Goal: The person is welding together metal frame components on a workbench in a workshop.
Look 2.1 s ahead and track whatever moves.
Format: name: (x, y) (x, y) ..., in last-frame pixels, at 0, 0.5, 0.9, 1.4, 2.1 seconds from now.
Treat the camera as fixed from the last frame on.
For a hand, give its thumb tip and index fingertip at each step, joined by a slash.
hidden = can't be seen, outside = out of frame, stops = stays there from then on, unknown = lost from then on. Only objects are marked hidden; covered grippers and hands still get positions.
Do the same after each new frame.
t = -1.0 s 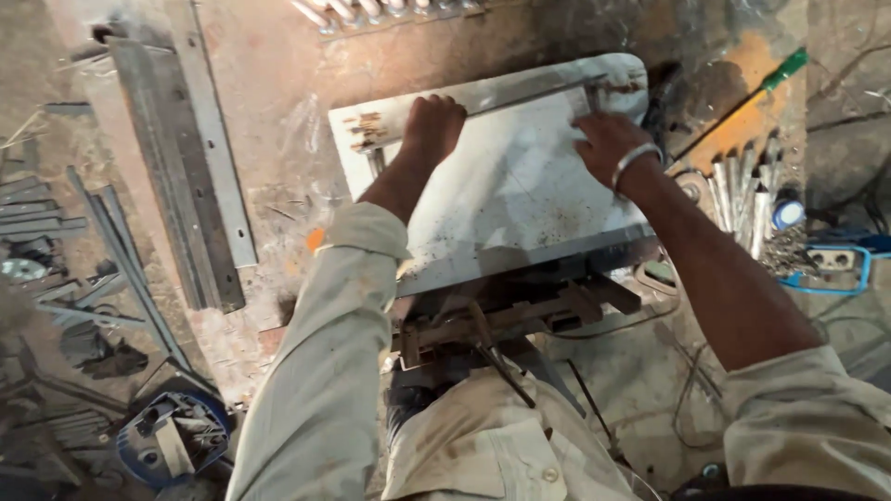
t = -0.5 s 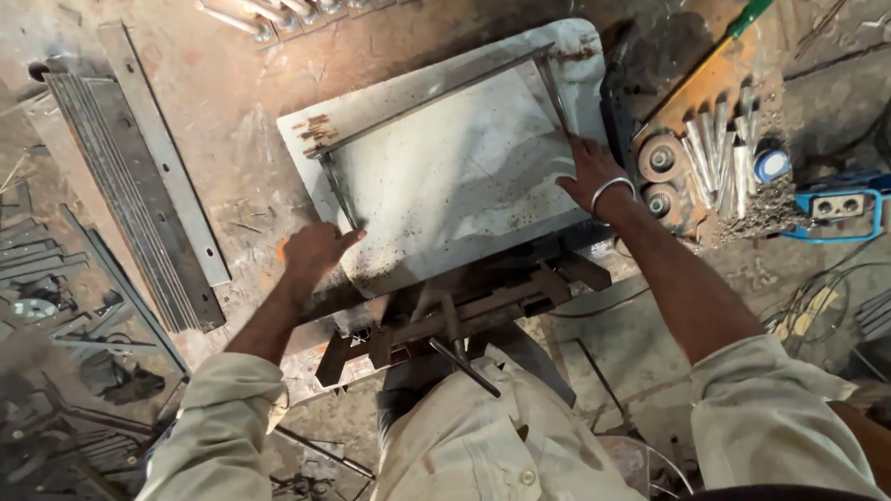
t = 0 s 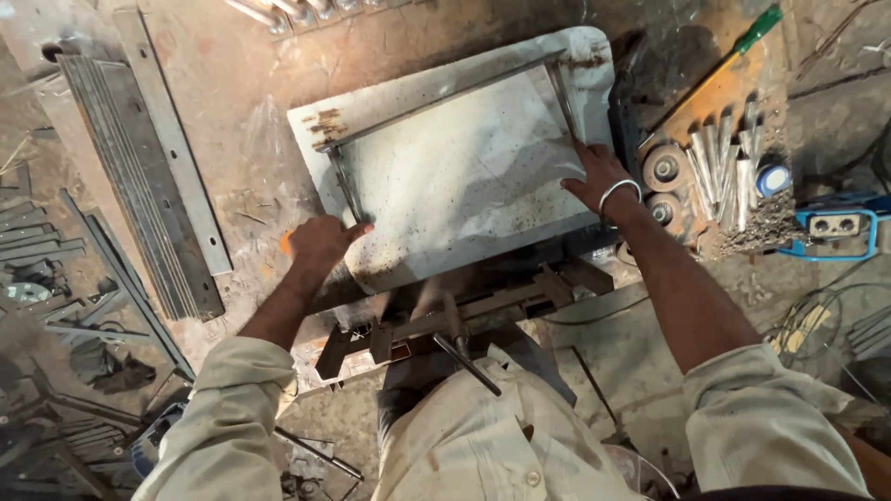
flat metal bar with two end rods: (445, 100) (444, 78) (458, 171) (487, 188) (512, 196)
left hand: (373, 228)/(338, 247) (371, 206)/(352, 205) (346, 220)/(325, 218) (359, 220)/(330, 224) (427, 267)/(389, 252)
right hand: (566, 181)/(582, 132) (566, 123)/(577, 116) (587, 148)/(597, 148) (600, 151)/(602, 133) (595, 133)/(593, 114)

